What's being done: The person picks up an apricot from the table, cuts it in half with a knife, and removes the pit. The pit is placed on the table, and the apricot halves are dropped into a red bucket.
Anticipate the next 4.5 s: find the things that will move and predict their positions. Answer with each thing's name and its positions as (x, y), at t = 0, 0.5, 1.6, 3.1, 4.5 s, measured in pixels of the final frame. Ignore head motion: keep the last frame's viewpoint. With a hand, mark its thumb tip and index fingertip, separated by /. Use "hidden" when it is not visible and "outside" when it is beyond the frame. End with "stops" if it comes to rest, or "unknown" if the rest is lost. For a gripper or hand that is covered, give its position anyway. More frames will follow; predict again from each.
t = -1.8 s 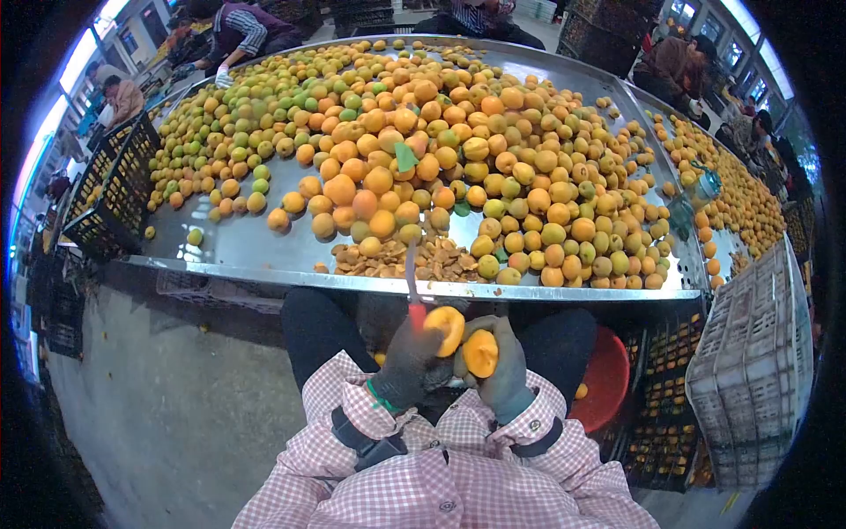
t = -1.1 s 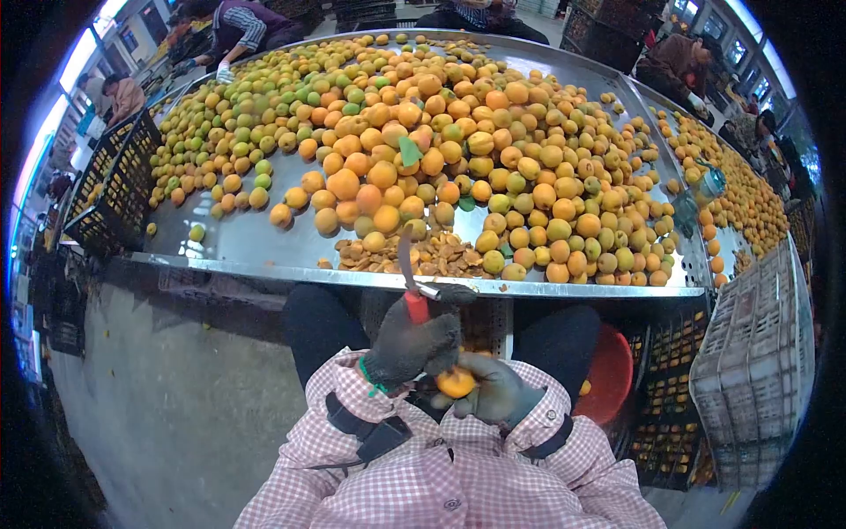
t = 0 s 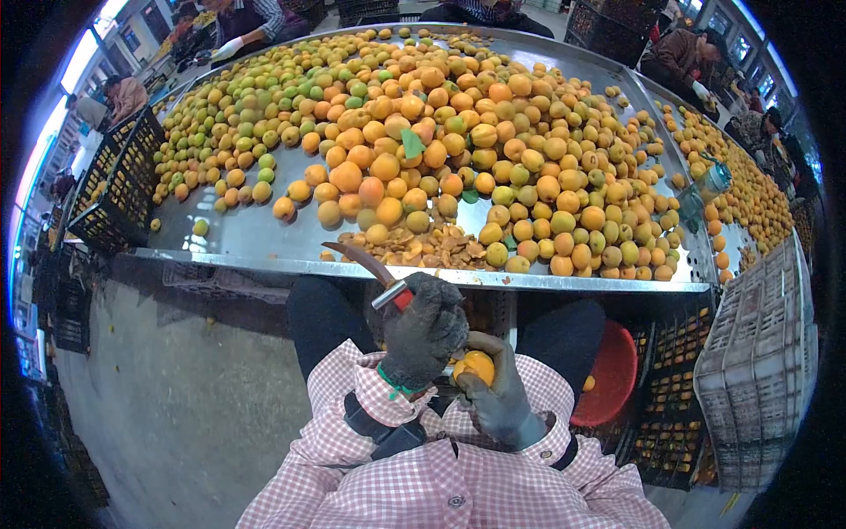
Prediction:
red-handled curved knife: (393, 286) (385, 285) (406, 294) (355, 295) (370, 276)
split orange apricot: (473, 370) (467, 371) (478, 372) (474, 265) hidden
left hand: (422, 289)/(440, 301) (405, 283)/(438, 292) (448, 291)/(457, 303) (339, 254)/(350, 268) (417, 288)/(413, 284)
right hand: (461, 376)/(470, 341) (452, 382)/(458, 352) (460, 382)/(467, 356) (480, 238)/(464, 251) (447, 375)/(437, 341)

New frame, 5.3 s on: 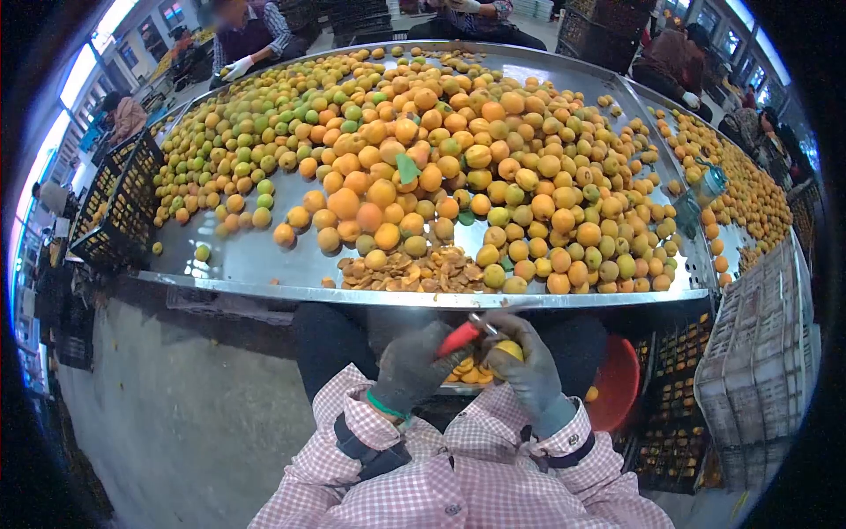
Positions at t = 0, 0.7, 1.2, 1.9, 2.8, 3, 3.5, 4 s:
red-handled curved knife: (471, 329) (476, 376) (488, 382) (462, 340) (474, 392) (465, 367) (481, 371) (487, 360)
yellow-green apricot: (506, 354) (497, 385) (499, 381) (529, 349) (520, 377) (511, 356) (513, 358) (511, 348)
left hand: (467, 350)/(451, 334) (473, 402)/(469, 375) (475, 400)/(471, 377) (475, 376)/(459, 324) (467, 404)/(470, 372) (453, 382)/(455, 355) (475, 391)/(469, 362) (494, 387)/(484, 361)
right hand: (485, 353)/(483, 332) (472, 417)/(481, 365) (487, 394)/(502, 357) (540, 365)/(525, 324) (505, 403)/(516, 352) (490, 382)/(502, 325) (489, 387)/(494, 334) (523, 366)/(497, 323)

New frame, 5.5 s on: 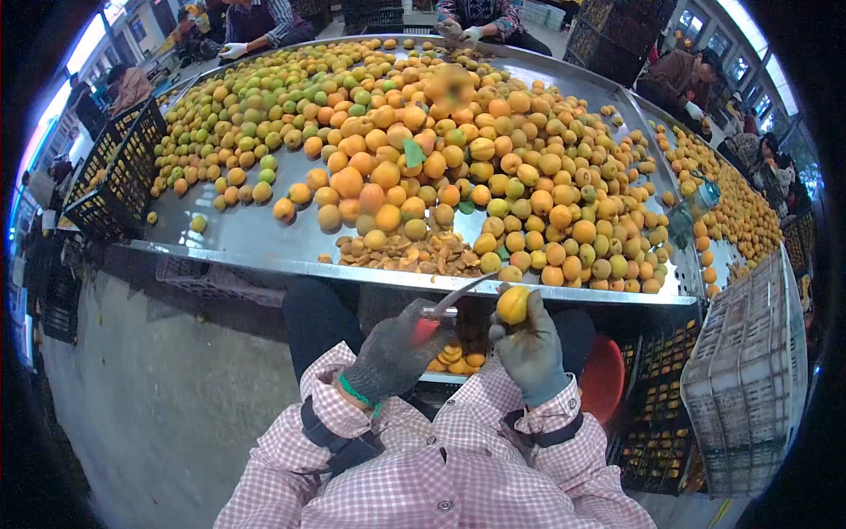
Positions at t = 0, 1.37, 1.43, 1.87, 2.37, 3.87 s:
red-handled curved knife: (435, 313) (467, 380) (467, 379) (429, 338) (476, 379) (438, 302)
yellow-green apricot: (514, 305) (515, 379) (513, 379) (515, 328) (478, 364) (496, 337)
left hand: (449, 335)/(434, 310) (464, 392)/(467, 363) (464, 391)/(466, 362) (457, 355)/(451, 322) (470, 394)/(480, 335) (444, 324)/(435, 303)
right hand: (544, 295)/(516, 284) (479, 400)/(502, 358) (474, 398)/(500, 356) (509, 335)/(506, 309) (478, 338)/(464, 337) (501, 320)/(480, 320)

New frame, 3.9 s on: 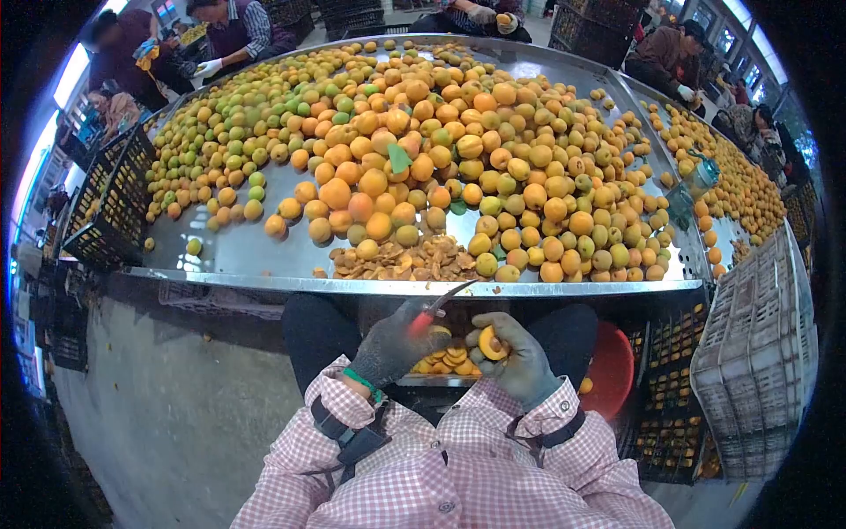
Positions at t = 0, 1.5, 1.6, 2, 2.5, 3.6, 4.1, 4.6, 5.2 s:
red-handled curved knife: (432, 311) (404, 314) (404, 309) (384, 309) (368, 316) (390, 312) (337, 292) (381, 325) (405, 318)
yellow-green apricot: (493, 343) (463, 395) (463, 392) (457, 376) (465, 378) (448, 396) (465, 374) (458, 381) (460, 393)
left hand: (439, 333)/(429, 312) (456, 326)/(452, 343) (460, 332)/(458, 342) (425, 301)/(435, 293) (402, 308)/(411, 308) (431, 319)/(438, 325) (383, 295)/(391, 298) (429, 324)/(433, 328) (442, 316)/(447, 325)
right hand: (497, 326)/(476, 327) (451, 398)/(440, 373) (467, 393)/(458, 379) (454, 384)/(448, 362) (456, 388)/(451, 359) (446, 399)/(428, 377) (466, 368)/(454, 350) (457, 380)/(446, 357) (461, 389)/(450, 386)

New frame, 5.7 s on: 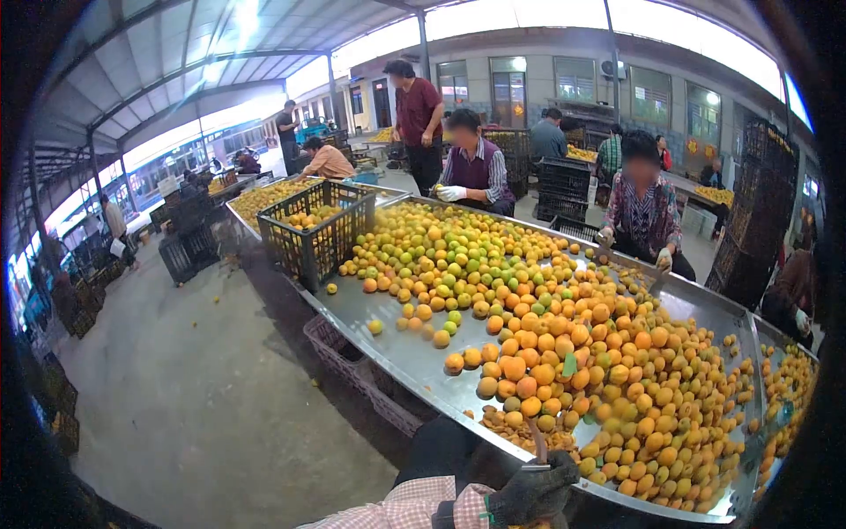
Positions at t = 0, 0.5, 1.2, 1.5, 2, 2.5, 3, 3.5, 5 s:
red-handled curved knife: (539, 456) (520, 422) (471, 434) (496, 446) (477, 444) (483, 448) (474, 457) (475, 452) (518, 522)
left hand: (560, 465)/(566, 476) (532, 455)/(540, 452) (509, 448)/(520, 463) (517, 456)/(529, 467) (503, 453)/(513, 461) (486, 457)/(494, 462) (487, 458)/(493, 464) (490, 455)/(494, 459) (531, 528)/(533, 522)
right hand: (537, 520)/(527, 513) (537, 507)/(541, 498) (547, 461)/(541, 457) (543, 465)/(537, 461) (537, 466)/(531, 463) (529, 477)/(522, 477) (516, 504)/(506, 510) (530, 478)/(522, 481) (552, 518)/(560, 499)

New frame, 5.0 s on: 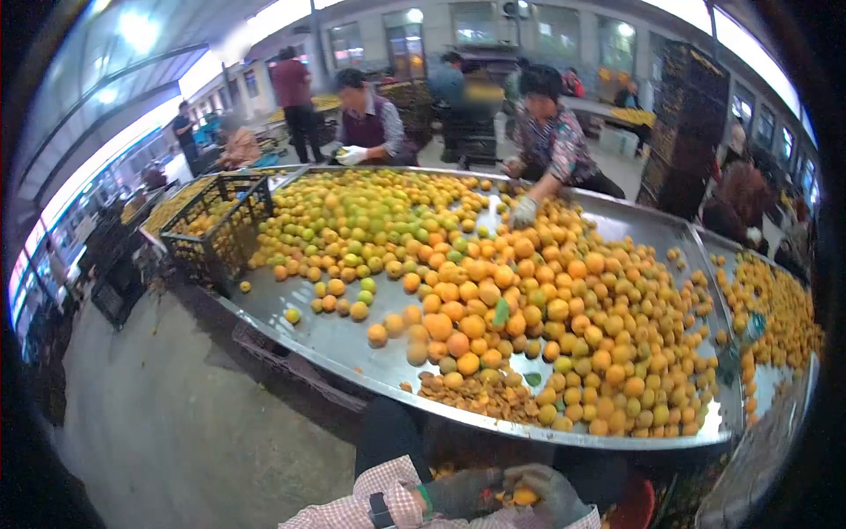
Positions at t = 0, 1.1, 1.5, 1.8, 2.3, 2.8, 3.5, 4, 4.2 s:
red-handled curved knife: (486, 495) (503, 471) (507, 491) (510, 492) (506, 500) (511, 480) (508, 478) (514, 480) (516, 477)
orange apricot: (525, 496) (536, 487) (527, 497) (523, 497) (518, 506) (520, 489) (562, 475) (550, 479) (551, 476)
left hand: (502, 498)/(503, 490) (506, 493)/(505, 468) (498, 501)/(502, 481) (500, 499)/(505, 480) (496, 509)/(495, 492) (500, 498)/(504, 475) (505, 489)/(510, 465) (507, 481)/(510, 469) (502, 479)/(504, 473)
right hand: (517, 491)/(519, 468) (516, 502)/(527, 475) (513, 515)/(519, 482) (507, 511)/(518, 480) (503, 516)/(515, 488) (506, 498)/(522, 474) (543, 490)/(562, 454) (521, 491)/(546, 463) (527, 486)/(547, 461)

